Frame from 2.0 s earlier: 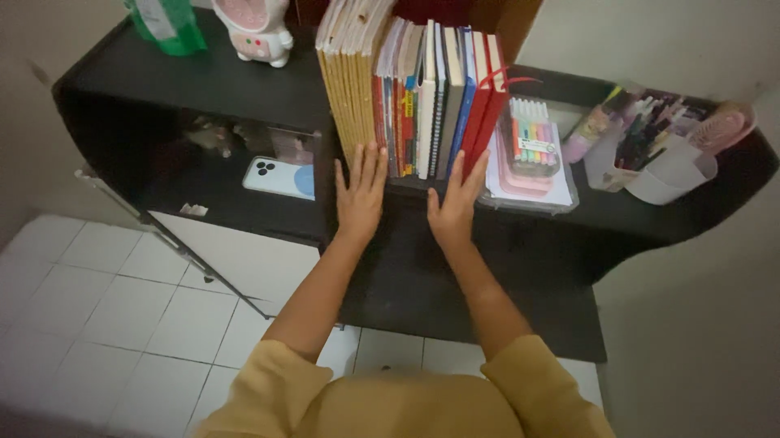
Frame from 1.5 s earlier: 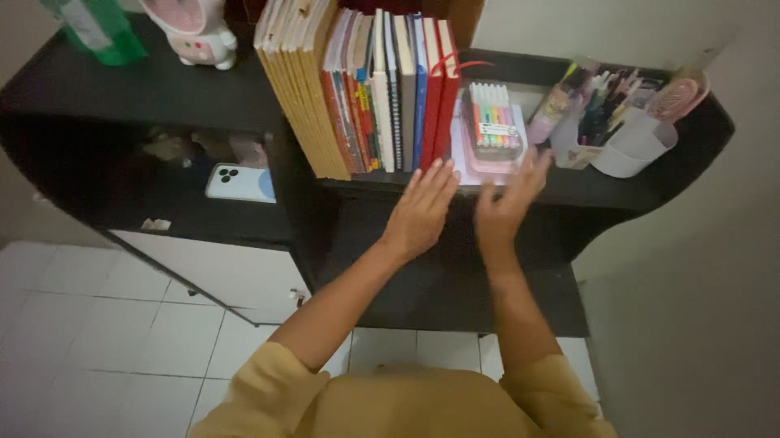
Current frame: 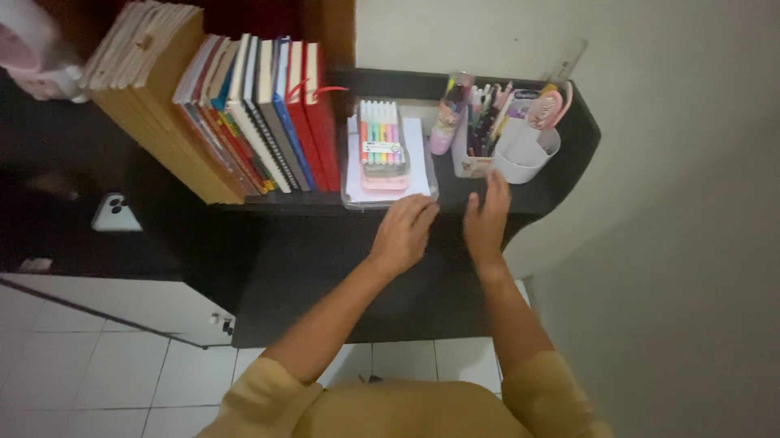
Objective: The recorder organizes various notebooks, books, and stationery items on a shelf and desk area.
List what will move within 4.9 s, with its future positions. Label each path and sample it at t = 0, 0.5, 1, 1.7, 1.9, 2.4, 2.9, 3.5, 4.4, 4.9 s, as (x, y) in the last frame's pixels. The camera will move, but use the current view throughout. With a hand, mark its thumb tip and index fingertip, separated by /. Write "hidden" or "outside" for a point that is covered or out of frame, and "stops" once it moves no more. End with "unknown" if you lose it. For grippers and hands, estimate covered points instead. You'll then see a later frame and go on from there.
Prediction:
left hand: (428, 222)/(435, 205) (463, 196)/(468, 163) (461, 192)/(466, 155) (464, 200)/(469, 155) stops
right hand: (473, 194)/(487, 173) (482, 193)/(496, 159) (511, 195)/(529, 160) (504, 195)/(522, 160) (512, 198)/(539, 168) (501, 195)/(520, 158) (499, 178)/(505, 143) (508, 166)/(518, 137) (526, 171)/(542, 139) (499, 176)/(518, 147)

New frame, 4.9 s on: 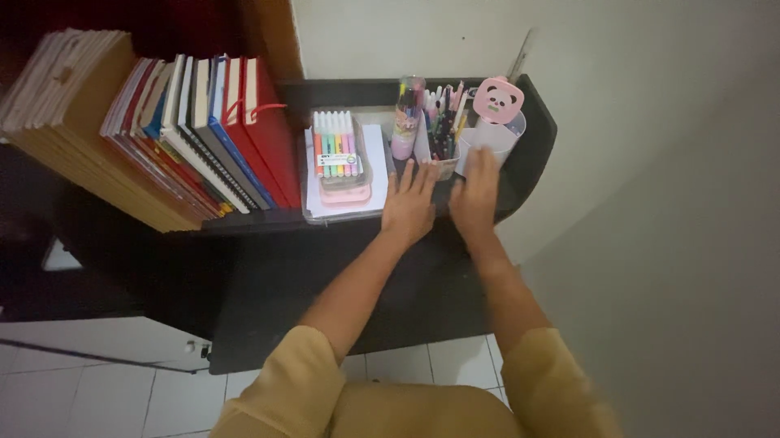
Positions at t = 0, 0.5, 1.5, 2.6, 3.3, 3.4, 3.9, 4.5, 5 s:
left hand: (432, 208)/(433, 164) (429, 205)/(430, 165) (419, 140)/(403, 116) (369, 176)/(336, 141) (366, 186)/(324, 150) (349, 182)/(314, 154) (311, 181)/(294, 159) (331, 188)/(317, 161) (333, 206)/(307, 163)
right hand: (463, 180)/(477, 149) (446, 182)/(454, 159) (440, 194)/(459, 156) (440, 196)/(466, 158) (394, 199)/(407, 164) (364, 194)/(386, 154) (327, 192)/(363, 144) (336, 192)/(369, 142) (343, 209)/(378, 149)

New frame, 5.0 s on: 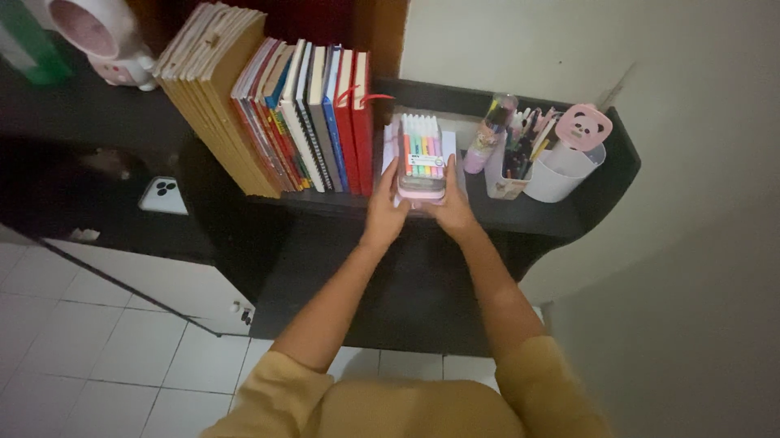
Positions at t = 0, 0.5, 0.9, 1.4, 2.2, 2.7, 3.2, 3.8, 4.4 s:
left hand: (408, 201)/(395, 156) (407, 199)/(398, 159) (407, 200)/(402, 160) (406, 203)/(391, 174) (288, 142)/(269, 88) (252, 127)/(242, 83) (271, 108)/(266, 86) (284, 115)/(276, 65) (273, 116)/(269, 84)
right hand: (415, 206)/(458, 155) (423, 202)/(448, 156) (423, 202)/(449, 158) (419, 205)/(451, 172) (296, 108)/(292, 62) (307, 111)/(312, 76) (311, 112)/(316, 76) (307, 114)/(317, 77) (308, 122)/(310, 77)

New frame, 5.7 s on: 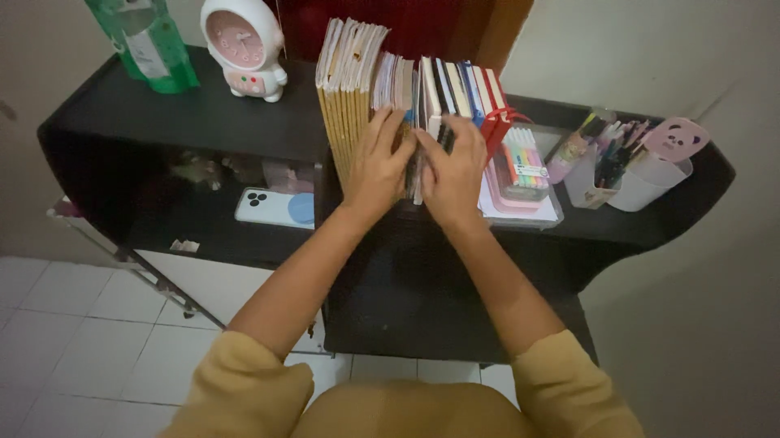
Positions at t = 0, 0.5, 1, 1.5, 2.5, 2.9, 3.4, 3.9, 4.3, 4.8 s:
thin green book: (418, 140) (418, 132) (415, 130) (414, 131) (539, 151) (582, 166) (551, 141) (496, 130) (500, 131) (488, 130)
bunch of red, blue and grey notebooks: (473, 122) (473, 122) (473, 122) (473, 122) (473, 122) (473, 122) (477, 137) (467, 138) (470, 133) (468, 130)
left hand: (404, 153)/(410, 130) (402, 182)/(415, 160) (404, 165)/(411, 127) (417, 162)/(417, 138) (541, 212)/(489, 89) (578, 216)/(549, 126) (486, 161)/(511, 133) (466, 155)/(489, 132) (474, 161)/(494, 117) (476, 161)/(508, 123)
right hand: (429, 161)/(420, 131) (416, 178)/(419, 130) (414, 172)/(430, 135) (402, 194)/(421, 152) (516, 219)/(516, 201) (536, 228)/(548, 213) (527, 195)/(534, 180) (479, 174)/(486, 156) (470, 194)/(471, 165) (453, 183)/(465, 154)

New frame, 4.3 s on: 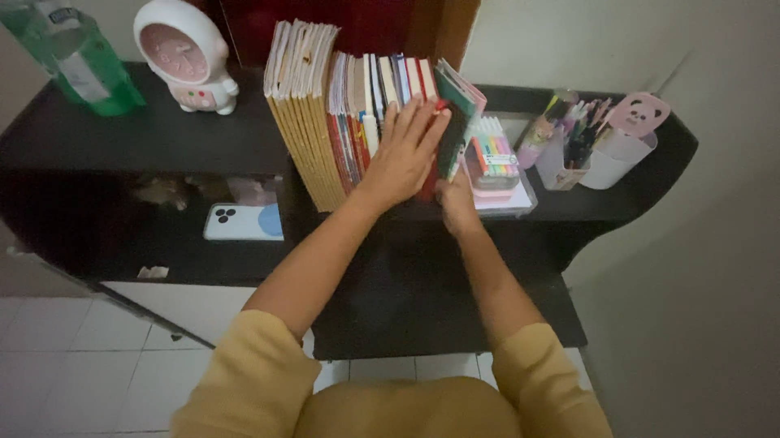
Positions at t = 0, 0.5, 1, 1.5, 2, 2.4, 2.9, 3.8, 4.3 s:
bunch of red, blue and grey notebooks: (412, 125) (395, 128) stops
left hand: (429, 153)/(441, 108) (431, 153)/(454, 112) (426, 149)/(451, 112) (412, 156)/(438, 109) (348, 127)/(348, 85) (358, 142)/(355, 97) (342, 137)/(335, 94) (353, 112)/(352, 93) (361, 115)/(353, 97)
right hand: (436, 187)/(434, 158) (417, 177)/(426, 148) (438, 181)/(441, 146) (427, 181)/(440, 132) (431, 141)/(474, 78) (397, 131)/(389, 88) (376, 141)/(368, 108) (374, 123)/(362, 94) (374, 123)/(364, 91)

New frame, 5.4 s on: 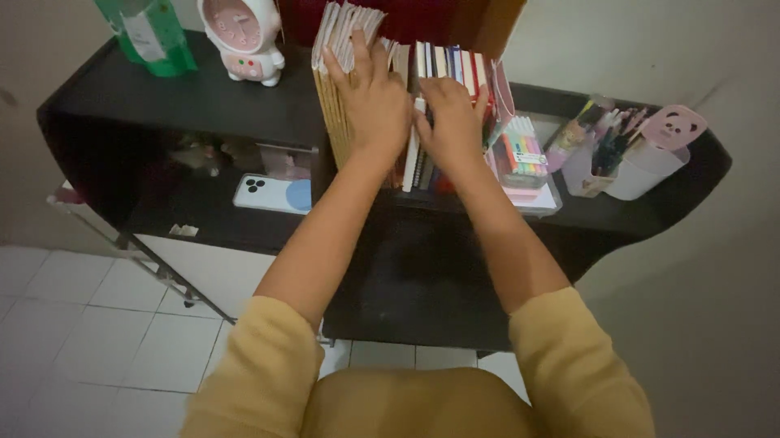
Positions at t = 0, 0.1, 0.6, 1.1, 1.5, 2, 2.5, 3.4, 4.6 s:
thin green book: (501, 109) (501, 109) (501, 109) (501, 109) (501, 109) hidden hidden (490, 133) (470, 124)
yellow English grammar book: (400, 103) (403, 104) (411, 87) (389, 81) hidden (505, 125) (491, 144) (594, 144) (500, 102)
bunch of red, blue and grey notebooks: (461, 116) (461, 116) (461, 116) (461, 116) (461, 116) (461, 116) (461, 116) (470, 121) (459, 90)
left hand: (393, 86)/(387, 84) (393, 87)/(384, 85) (409, 88)/(392, 82) (357, 56)/(339, 37) (372, 67)/(354, 59) (514, 178)/(499, 140) (396, 185)/(401, 183) (475, 179)/(492, 155) (444, 184)/(444, 148)
right hand: (417, 116)/(422, 82) (417, 117)/(422, 84) (414, 111)/(415, 81) (421, 118)/(424, 79) (385, 183)/(443, 77) (451, 180)/(469, 157) (463, 209)/(473, 193) (536, 200)/(558, 181) (465, 166)/(470, 154)

